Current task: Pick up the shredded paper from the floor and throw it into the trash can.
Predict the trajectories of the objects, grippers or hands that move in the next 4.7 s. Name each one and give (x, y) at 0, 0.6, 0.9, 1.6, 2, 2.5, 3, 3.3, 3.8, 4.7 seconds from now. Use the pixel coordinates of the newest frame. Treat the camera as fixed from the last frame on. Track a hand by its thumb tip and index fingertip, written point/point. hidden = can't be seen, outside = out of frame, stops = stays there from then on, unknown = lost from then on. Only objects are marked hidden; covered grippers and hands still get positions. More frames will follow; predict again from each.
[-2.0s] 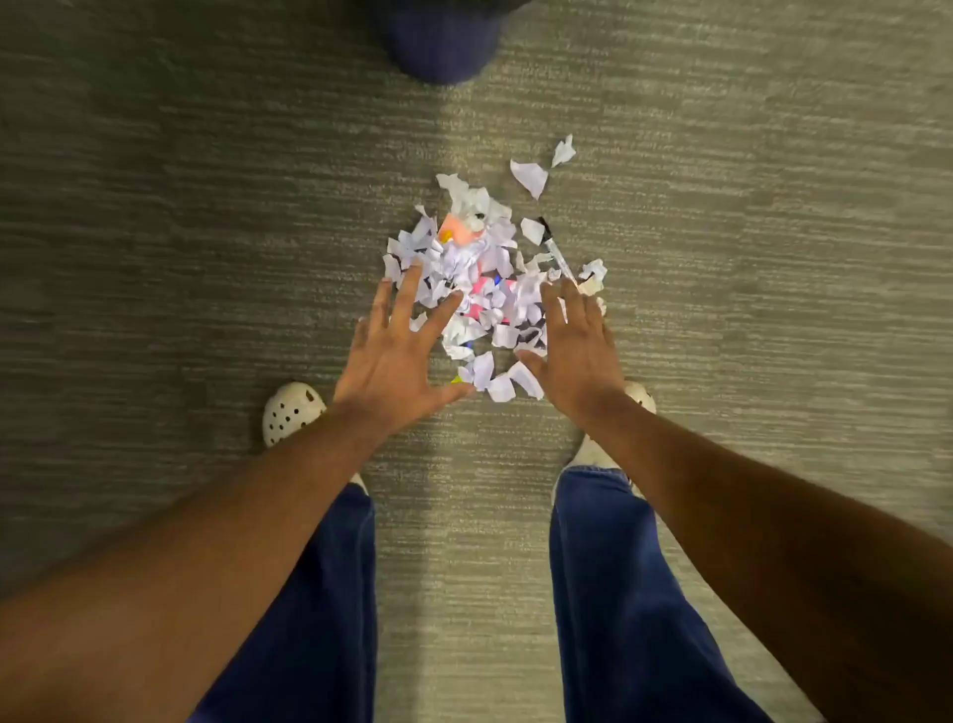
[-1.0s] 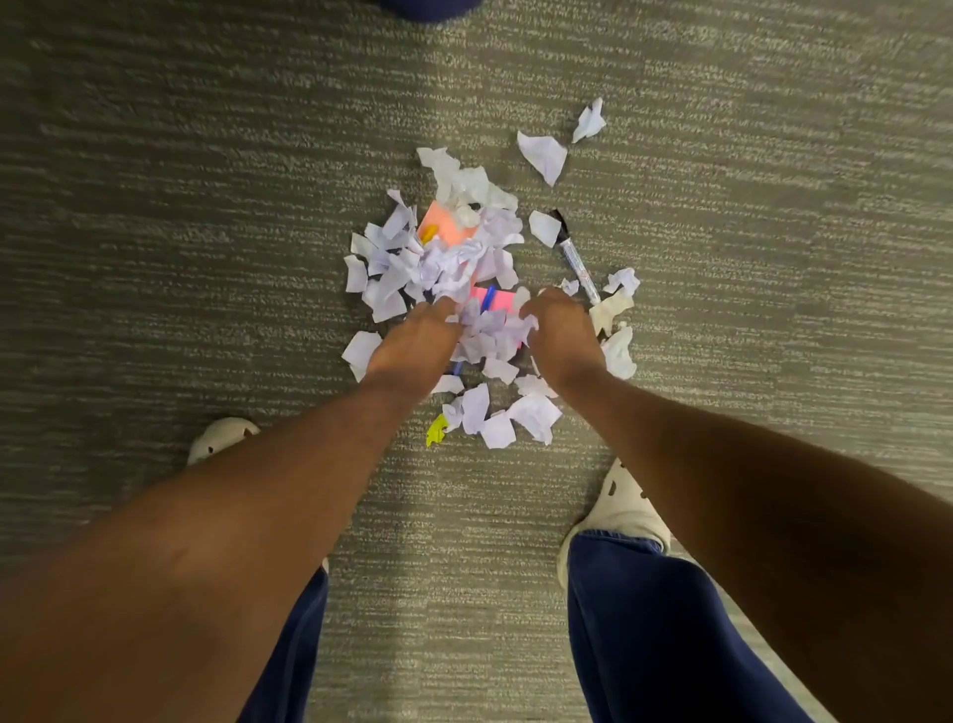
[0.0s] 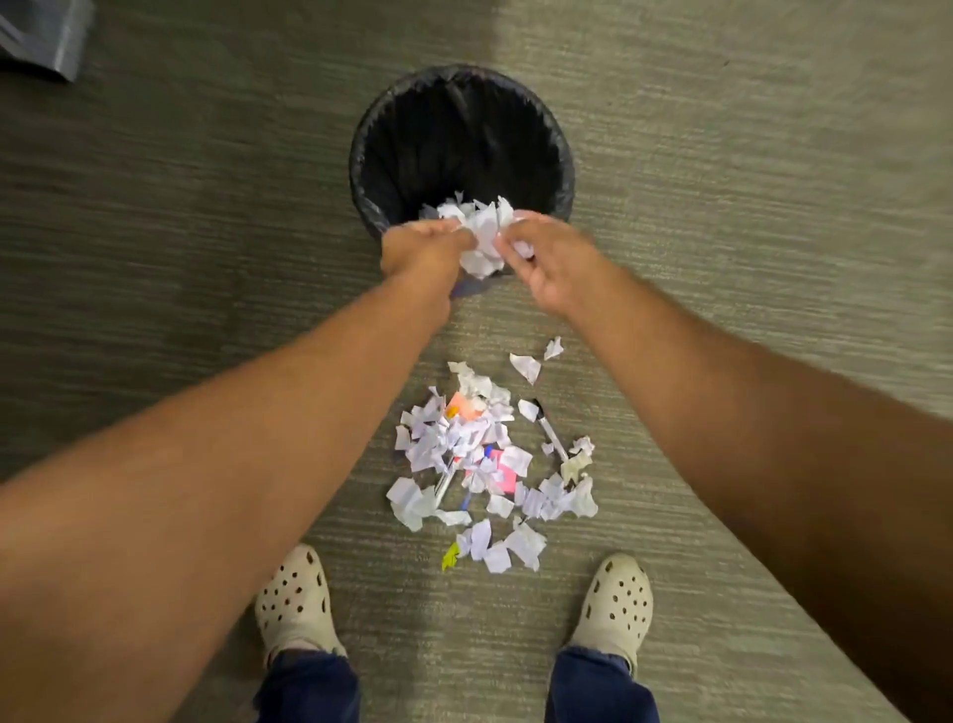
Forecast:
handful of white paper scraps: (421, 435) (421, 435) (421, 435) (437, 431) (440, 446) (448, 328) (454, 188) (464, 215) hidden hidden
handful of white paper scraps: (554, 498) (554, 498) (554, 498) (533, 493) (541, 485) (518, 347) (505, 187) (478, 222) stops
bunch of torn paper and tissue: (476, 388) (476, 388) (476, 388) (476, 388) (476, 388) (476, 388) (476, 388) (476, 388) (476, 388) (481, 416)
left hand: (481, 242)/(467, 232) (429, 183)/(443, 196) (456, 407)/(451, 397) (448, 464)/(448, 442) (451, 452)/(443, 443) (469, 345)/(463, 338) (444, 120)/(441, 144) (418, 195)/(432, 197) (467, 415)/(440, 372) (435, 432)/(435, 424)
right hand: (499, 237)/(507, 223) (530, 203)/(511, 220) (534, 427)/(533, 417) (528, 506)/(544, 471) (528, 490)/(539, 474) (510, 350)/(524, 331) (534, 129)/(521, 166) (556, 209)/(525, 226) (502, 395)/(520, 365) (492, 420)/(498, 401)

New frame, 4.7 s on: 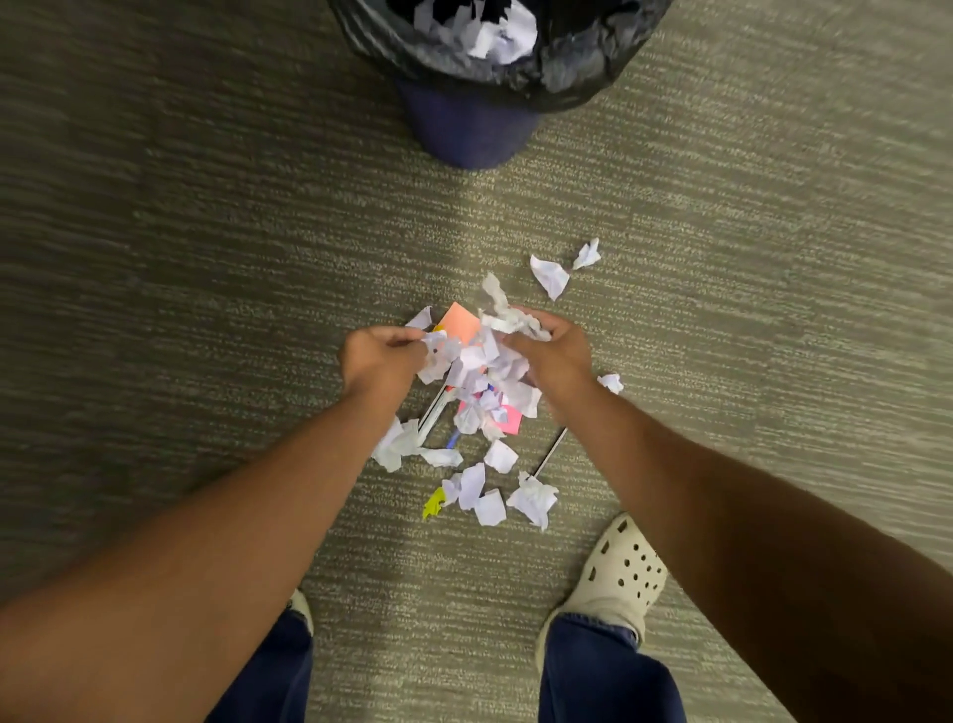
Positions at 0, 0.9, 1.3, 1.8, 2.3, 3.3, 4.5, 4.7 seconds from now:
bunch of torn paper and tissue: (484, 337) (502, 5) (488, 27) (488, 27) hidden hidden hidden hidden
bunch of white paper scraps: hidden (474, 382) (474, 382) (474, 382) (474, 382) (483, 380) outside outside
left hand: (422, 351)/(423, 340) outside (422, 250)/(434, 229) (450, 354)/(434, 301) (414, 312)/(429, 301) (449, 375)/(477, 344) outside outside
right hand: (501, 340)/(511, 316) outside (752, 273)/(722, 274) (566, 325)/(571, 308) (547, 295)/(564, 245) (489, 414)/(512, 376) outside outside

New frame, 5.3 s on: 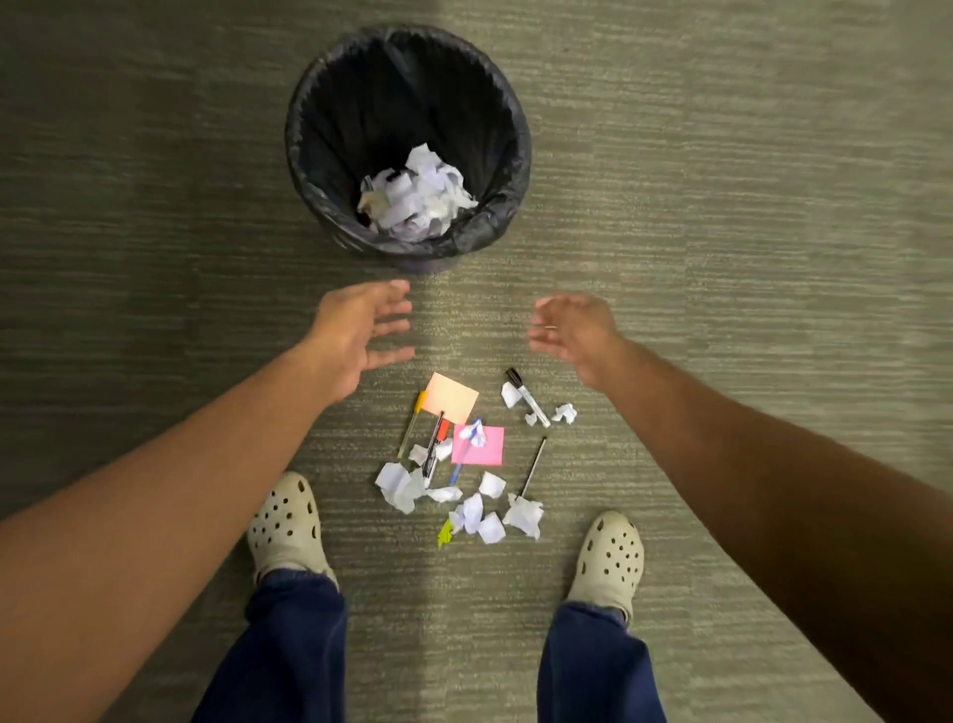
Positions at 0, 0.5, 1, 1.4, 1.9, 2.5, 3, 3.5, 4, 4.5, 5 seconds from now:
small bunch of paper scraps: (401, 484) (401, 484) (407, 482) (403, 481) (409, 462) (430, 457) (416, 441) (397, 195) (426, 188) hidden hidden
small bunch of paper scraps: (511, 395) (511, 395) (505, 396) (495, 417) (496, 419) (476, 431) (481, 412) (449, 164) (446, 184) hidden hidden
left hand: (403, 296)/(411, 292) (464, 461)/(467, 439) (415, 496)/(396, 456) (396, 495)/(399, 468) (400, 473)/(403, 454) (418, 462)/(419, 453) (429, 446)/(409, 440) (417, 208)/(405, 200) (421, 213)/(431, 216) (458, 449)/(463, 439) (451, 470)/(453, 442)
right hand: (541, 316)/(537, 314) (536, 439)/(518, 404) (526, 417)/(505, 404) (516, 415)/(495, 407) (503, 435)/(487, 417) (471, 434)/(483, 424) (484, 414)/(494, 411) (446, 185)/(454, 181) (543, 234)/(538, 232) (562, 425)/(567, 411) (578, 432)/(567, 432)

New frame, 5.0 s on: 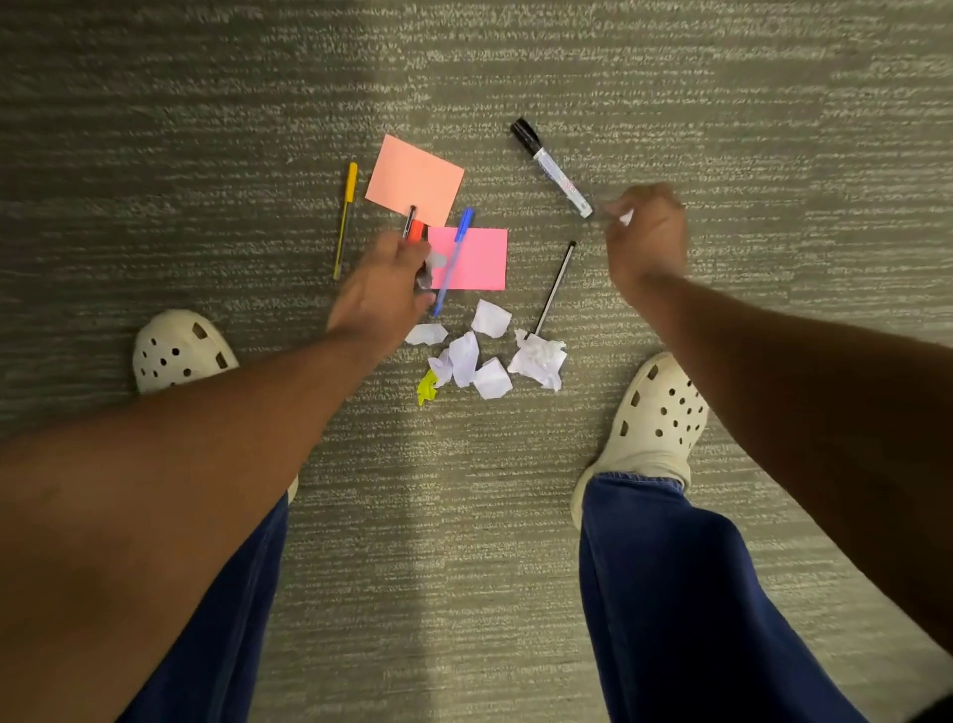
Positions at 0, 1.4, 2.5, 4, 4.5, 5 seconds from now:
crumpled white paper scraps: (426, 334) (433, 337) outside hidden hidden hidden
crumpled white paper scraps: (538, 359) (517, 348) outside hidden hidden hidden
yellow and white paper scraps: (427, 386) (427, 386) (427, 386) (461, 362) (457, 378) (441, 372)
square white paper scraps: (491, 379) (491, 379) (491, 379) (491, 379) (478, 388) (501, 397)
left hand: (423, 292)/(424, 250) (445, 385)/(467, 332) unknown
right hand: (629, 224)/(610, 223) (547, 377)/(501, 346) unknown

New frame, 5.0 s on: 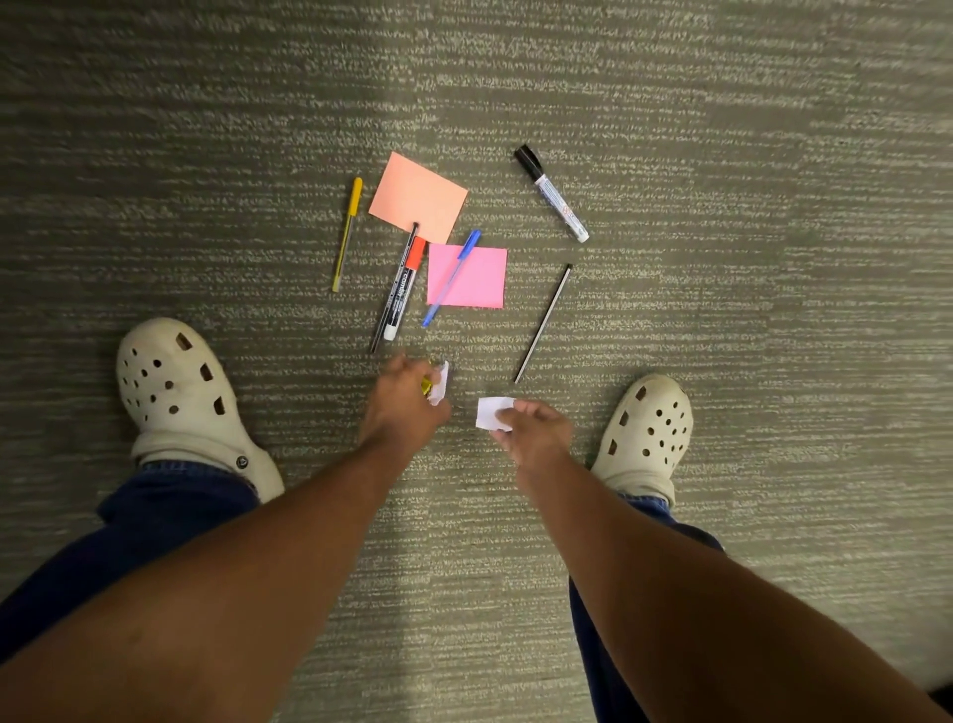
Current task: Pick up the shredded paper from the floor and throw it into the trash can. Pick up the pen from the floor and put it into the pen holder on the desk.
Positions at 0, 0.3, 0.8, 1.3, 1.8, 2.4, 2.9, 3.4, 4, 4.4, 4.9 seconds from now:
yellow and white paper scraps: (433, 385) (458, 377) (416, 310) outside outside stops
square white paper scraps: (494, 413) (492, 409) (510, 318) outside outside hidden hidden hidden hidden hidden hidden
thin silver pen: (542, 323) (542, 323) (542, 323) (542, 323) (542, 323) (542, 323) (540, 321) (392, 244) (369, 255) (376, 223) (337, 256)
thin black and silver pen: (393, 288) (393, 288) (393, 288) (393, 288) (393, 288) (393, 288) (393, 288) (393, 288) (387, 287) (392, 220) (343, 250)
left hand: (441, 404)/(435, 387) (444, 393)/(444, 369) (431, 303)/(419, 297) outside unknown
right hand: (491, 418)/(505, 407) (489, 411)/(504, 402) (506, 328)/(523, 317) outside unknown

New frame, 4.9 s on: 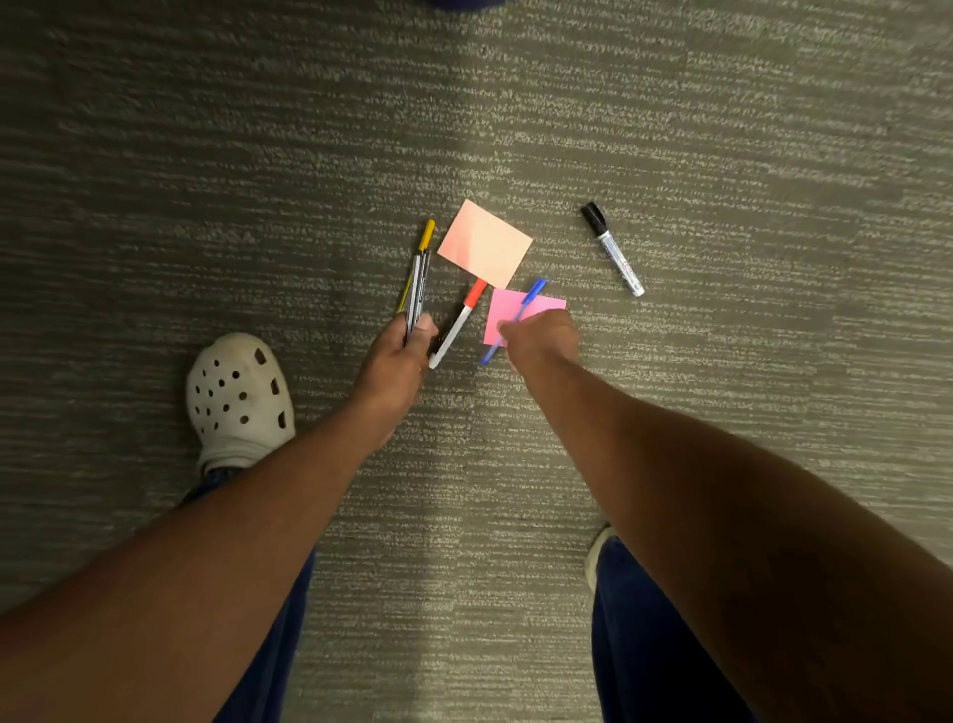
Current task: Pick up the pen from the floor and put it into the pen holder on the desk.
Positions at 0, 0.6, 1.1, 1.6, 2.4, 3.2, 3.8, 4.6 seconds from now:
thin silver pen: (412, 298) (340, 267) (309, 251) (332, 147) hidden hidden hidden hidden
thin black and silver pen: (421, 295) (338, 261) (289, 239) outside hidden hidden hidden hidden
blue capped pen: (512, 322) (451, 291) (409, 254) (506, 136) hidden hidden hidden hidden
yellow capped pen: (417, 259) (417, 259) (416, 278) (482, 210) hidden hidden hidden hidden
left hand: (424, 316)/(434, 331) (367, 292)/(379, 318) (345, 279)/(352, 278) (386, 251)/(398, 225) unknown
right hand: (497, 320)/(528, 329) (441, 310)/(462, 308) (425, 265)/(448, 260) (460, 265)/(466, 250) unknown

